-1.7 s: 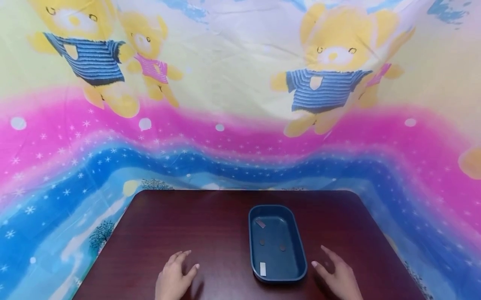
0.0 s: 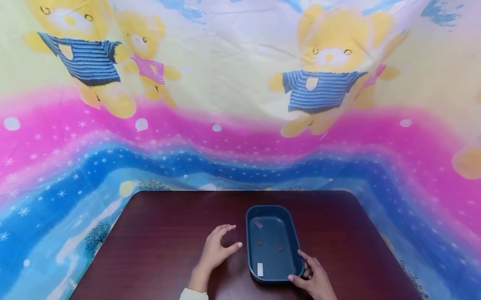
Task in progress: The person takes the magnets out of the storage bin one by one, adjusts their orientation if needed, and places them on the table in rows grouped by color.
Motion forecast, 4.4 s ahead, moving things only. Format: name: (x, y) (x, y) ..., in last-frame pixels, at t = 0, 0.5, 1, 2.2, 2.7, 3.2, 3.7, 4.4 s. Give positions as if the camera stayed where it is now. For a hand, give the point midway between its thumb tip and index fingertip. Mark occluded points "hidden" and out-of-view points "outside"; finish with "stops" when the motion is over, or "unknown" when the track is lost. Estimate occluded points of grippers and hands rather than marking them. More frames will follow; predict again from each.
small silver rectangular magnet: (258, 223) (258, 223) (258, 223) hidden hidden hidden (268, 230) (272, 232)
left hand: (241, 236) (249, 228) (259, 222) (271, 219) (271, 225) (268, 228) (269, 229) (272, 235)

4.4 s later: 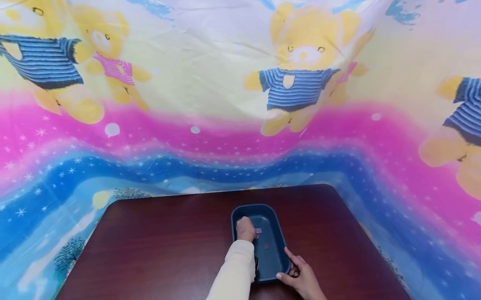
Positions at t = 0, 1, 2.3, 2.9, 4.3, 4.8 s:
small silver rectangular magnet: (258, 231) (260, 234) (267, 224) (267, 222) (231, 227) (222, 227)
left hand: (257, 234) (259, 235) (271, 227) (269, 225) (232, 230) (222, 230)

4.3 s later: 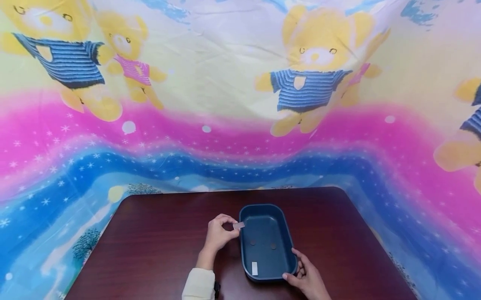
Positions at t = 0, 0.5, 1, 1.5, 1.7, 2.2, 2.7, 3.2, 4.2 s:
small silver rectangular magnet: (239, 225) (230, 225) (226, 227) stops
left hand: (239, 228) (230, 228) (228, 230) (225, 234) (225, 233) (225, 231) (227, 230) (246, 232) (270, 247)

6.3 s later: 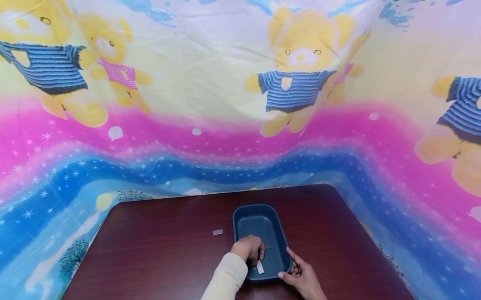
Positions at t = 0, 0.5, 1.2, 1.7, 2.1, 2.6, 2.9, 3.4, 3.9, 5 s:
shiny silver rectangular magnet: (260, 267) (264, 265) (264, 265) (265, 266) (266, 264) (267, 261) (267, 261) (270, 261) (272, 258) (258, 245)
left hand: (259, 266) (260, 267) (261, 265) (263, 266) (265, 265) (266, 264) (267, 263) (272, 264) (274, 262) (261, 248)

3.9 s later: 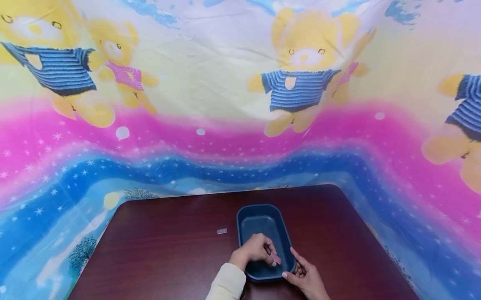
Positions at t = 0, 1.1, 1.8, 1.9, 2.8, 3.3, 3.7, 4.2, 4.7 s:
shiny silver rectangular magnet: (276, 258) (261, 244) (239, 241) (236, 241) (206, 241) (196, 241) (193, 239) stops
left hand: (278, 262) (265, 247) (243, 244) (239, 243) (209, 245) (197, 244) (194, 242) stops

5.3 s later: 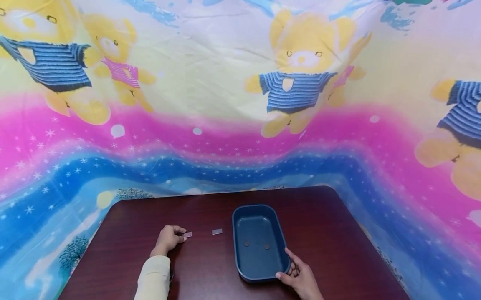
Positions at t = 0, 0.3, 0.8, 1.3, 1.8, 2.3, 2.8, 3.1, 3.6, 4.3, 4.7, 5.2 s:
left hand: (186, 236) (185, 237) (188, 236) (202, 235) (213, 233) (229, 233) (246, 234) (255, 237) (263, 239) (269, 247) (268, 250) (269, 251)

